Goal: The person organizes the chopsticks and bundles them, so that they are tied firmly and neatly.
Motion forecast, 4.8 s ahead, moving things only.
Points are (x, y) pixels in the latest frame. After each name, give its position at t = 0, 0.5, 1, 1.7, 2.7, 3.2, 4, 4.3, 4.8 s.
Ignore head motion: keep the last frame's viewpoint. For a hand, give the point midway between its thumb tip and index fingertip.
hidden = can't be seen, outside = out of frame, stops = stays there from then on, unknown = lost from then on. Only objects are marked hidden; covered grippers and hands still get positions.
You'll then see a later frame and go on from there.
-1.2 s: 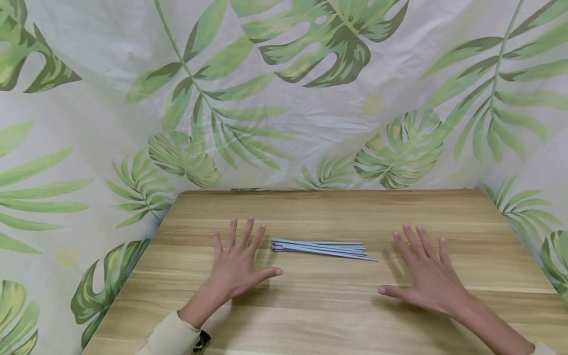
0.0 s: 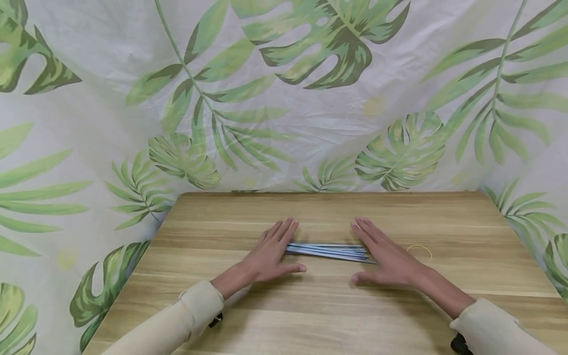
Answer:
left hand: (291, 242) (294, 239) (296, 240) (296, 244) (296, 251) stops
right hand: (341, 250) (331, 244) (330, 245) (332, 251) (337, 256) stops

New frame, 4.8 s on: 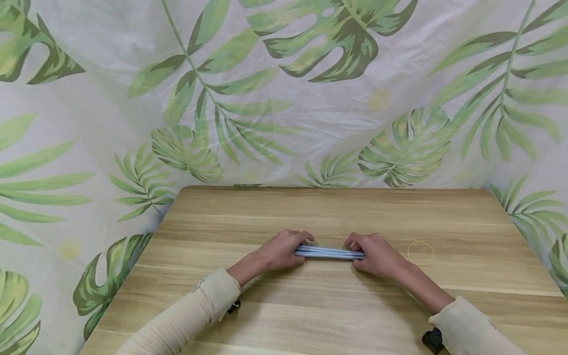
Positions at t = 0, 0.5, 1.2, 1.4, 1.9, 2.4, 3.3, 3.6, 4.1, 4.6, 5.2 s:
bunch of light blue chopsticks: (328, 252) (328, 249) (332, 243) (335, 241) (339, 237) stops
left hand: (299, 248) (297, 246) (298, 242) (301, 240) (305, 236) (309, 230) (312, 232) (315, 236) (315, 237) stops
right hand: (339, 253) (340, 252) (342, 247) (343, 245) (347, 242) (351, 239) (348, 236) (348, 237) stops

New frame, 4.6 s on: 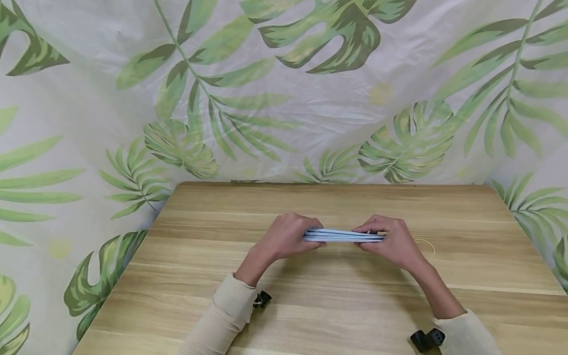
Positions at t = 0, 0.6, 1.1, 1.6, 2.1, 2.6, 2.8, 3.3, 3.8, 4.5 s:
right hand: (343, 237) (343, 237) (343, 238) (343, 231) (342, 231) (354, 230) (367, 232) (391, 237) (403, 240) (402, 240)

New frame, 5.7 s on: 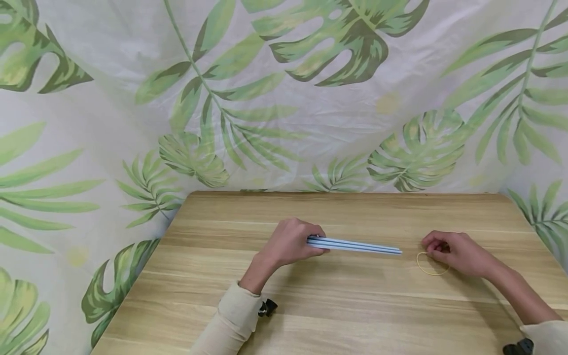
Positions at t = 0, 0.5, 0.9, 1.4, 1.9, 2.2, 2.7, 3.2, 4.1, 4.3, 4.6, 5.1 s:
bunch of light blue chopsticks: (347, 246) (348, 246) (349, 247) (348, 245) (348, 242) (346, 237) (345, 231) (342, 221) (343, 222) (343, 220) (343, 218) (344, 223)
yellow rubber band: (432, 262) (430, 265) (425, 256) (411, 247) (407, 240) (400, 240) (389, 237) (388, 237) (380, 241) (382, 241) stops
left hand: (314, 245) (315, 245) (317, 246) (316, 244) (316, 244) (316, 240) (315, 236) stops
right hand: (412, 248) (411, 253) (407, 246) (390, 235) (385, 235) (381, 238) (376, 240) (375, 239) (362, 242) (367, 240) (370, 234) (372, 232)

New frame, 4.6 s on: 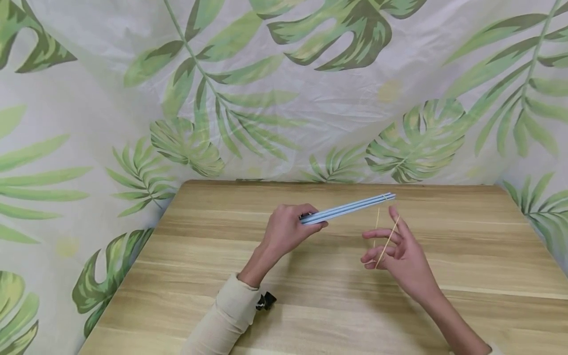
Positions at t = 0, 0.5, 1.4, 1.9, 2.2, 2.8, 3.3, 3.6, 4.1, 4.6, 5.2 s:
bunch of light blue chopsticks: (341, 210) (341, 215) (345, 229) (346, 230) (346, 230) (339, 213) (340, 211) (342, 211) stops
yellow rubber band: (383, 233) (386, 234) (395, 238) (385, 242) (386, 241) (382, 229) (385, 228) (395, 230) (402, 231) (394, 226) (390, 228)
left hand: (312, 221) (312, 223) (310, 232) (312, 233) (311, 233) (310, 222) (310, 221) (312, 221) stops
right hand: (368, 226) (369, 224) (369, 233) (368, 239) (369, 237) (367, 237) (371, 244) (385, 228) (394, 224) (377, 239) (375, 237)

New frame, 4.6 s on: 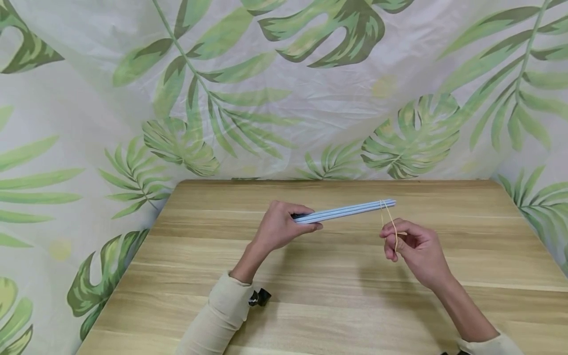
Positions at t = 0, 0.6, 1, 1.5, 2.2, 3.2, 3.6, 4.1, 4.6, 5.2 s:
bunch of light blue chopsticks: (337, 212) (338, 213) (338, 211) (338, 221) (339, 229) (344, 226) (344, 221) (343, 222) (344, 218) (345, 225)
right hand: (372, 237) (371, 235) (376, 223) (380, 226) (372, 228) (384, 223) (383, 218) (381, 220) (386, 218) (376, 222)

